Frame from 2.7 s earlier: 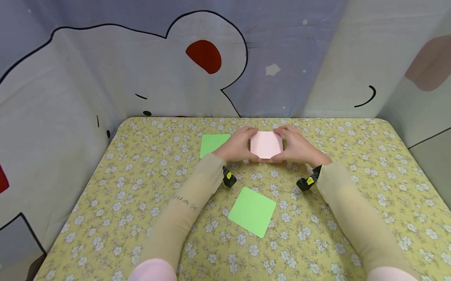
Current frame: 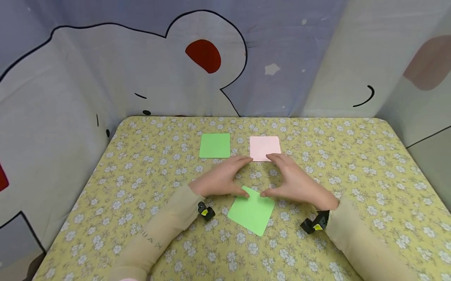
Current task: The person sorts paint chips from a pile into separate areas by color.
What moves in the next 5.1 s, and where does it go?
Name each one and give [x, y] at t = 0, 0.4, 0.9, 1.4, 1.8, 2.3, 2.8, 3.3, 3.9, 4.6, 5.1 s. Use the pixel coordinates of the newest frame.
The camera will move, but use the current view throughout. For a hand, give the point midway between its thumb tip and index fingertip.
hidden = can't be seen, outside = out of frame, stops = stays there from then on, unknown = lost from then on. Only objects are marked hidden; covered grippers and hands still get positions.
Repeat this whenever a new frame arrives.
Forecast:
green paint chip: [252, 211] [252, 211] [252, 210] [252, 210] [252, 210] [252, 205] [255, 197] [250, 185] [242, 170] [229, 155] [220, 140]
left hand: [249, 175] [246, 189] [247, 202] [247, 204] [247, 206] [247, 202] [249, 195] [243, 183] [234, 169] [222, 154] [214, 139]
right hand: [261, 173] [259, 181] [256, 194] [255, 202] [253, 207] [254, 205] [259, 196] [255, 185] [247, 171] [235, 156] [226, 140]

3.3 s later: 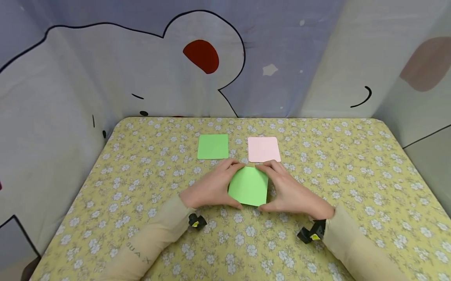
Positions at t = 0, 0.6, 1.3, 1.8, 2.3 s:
green paint chip: [249, 186] [240, 171] [228, 156] [219, 140] [214, 137]
left hand: [242, 184] [233, 170] [220, 155] [212, 140] [208, 137]
right hand: [254, 186] [246, 172] [233, 157] [225, 141] [219, 137]

